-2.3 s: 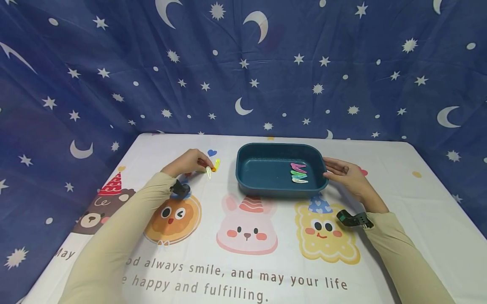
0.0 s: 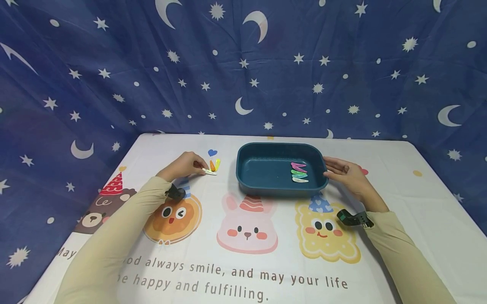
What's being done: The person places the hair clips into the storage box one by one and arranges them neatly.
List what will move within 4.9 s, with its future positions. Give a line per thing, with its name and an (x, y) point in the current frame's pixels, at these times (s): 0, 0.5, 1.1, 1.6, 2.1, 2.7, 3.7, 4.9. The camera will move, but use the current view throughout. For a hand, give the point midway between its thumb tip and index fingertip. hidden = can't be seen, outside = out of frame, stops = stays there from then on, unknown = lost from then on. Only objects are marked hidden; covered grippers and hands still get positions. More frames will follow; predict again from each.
white hair clip: (209, 172) (205, 167) (205, 157) (208, 150) (217, 142) (229, 138) (257, 137) (275, 150)
left hand: (206, 172) (202, 167) (201, 158) (204, 151) (213, 144) (225, 139) (253, 139) (272, 150)

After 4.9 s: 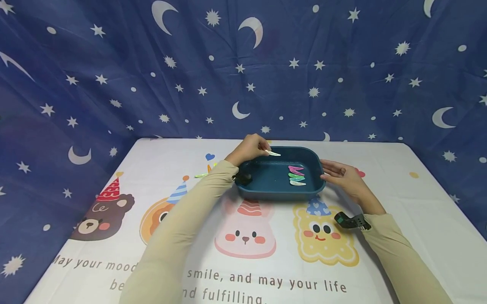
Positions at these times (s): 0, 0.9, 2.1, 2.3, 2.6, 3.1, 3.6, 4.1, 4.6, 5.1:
white hair clip: (272, 153) (274, 162) (270, 168) stops
left hand: (269, 153) (270, 162) (265, 169) (264, 169) (263, 169) (264, 168) (264, 166) (265, 162) (266, 158) (265, 153)

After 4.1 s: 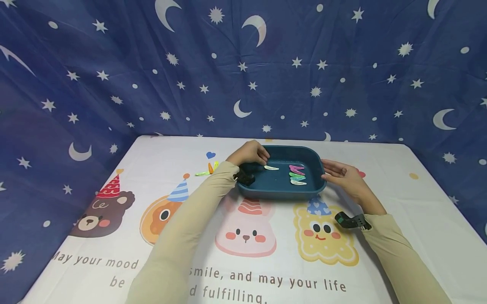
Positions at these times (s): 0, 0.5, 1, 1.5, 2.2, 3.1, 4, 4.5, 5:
left hand: (267, 161) (268, 158) (267, 152) (259, 149) (235, 151) (205, 163) (200, 170) stops

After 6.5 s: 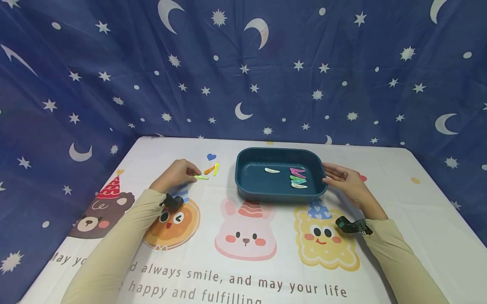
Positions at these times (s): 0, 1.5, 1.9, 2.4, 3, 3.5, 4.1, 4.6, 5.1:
lime green hair clip: (202, 177) (200, 177) (201, 177) (201, 176) (206, 166) (214, 159) (234, 152) (253, 152) (267, 155)
left hand: (198, 178) (196, 178) (197, 178) (197, 176) (201, 166) (211, 160) (230, 152) (248, 152) (262, 155)

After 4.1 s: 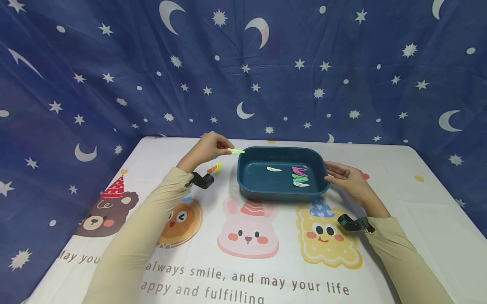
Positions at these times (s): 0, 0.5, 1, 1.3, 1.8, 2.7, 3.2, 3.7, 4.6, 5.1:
lime green hair clip: (236, 151) (254, 151) (269, 154) (273, 159) (278, 163) (274, 172) stops
left hand: (231, 152) (249, 151) (264, 154) (269, 158) (274, 163) (270, 170) stops

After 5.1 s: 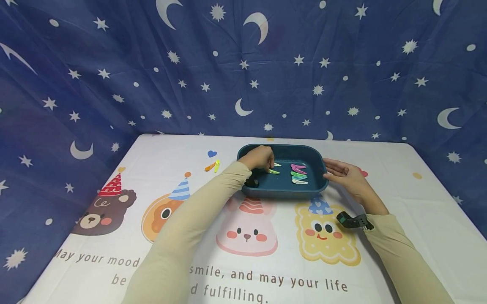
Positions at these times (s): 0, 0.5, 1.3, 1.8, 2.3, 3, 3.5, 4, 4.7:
left hand: (270, 171) (267, 170) (265, 169) (268, 164) (269, 156) (258, 144) (242, 143) (229, 150) (213, 160)

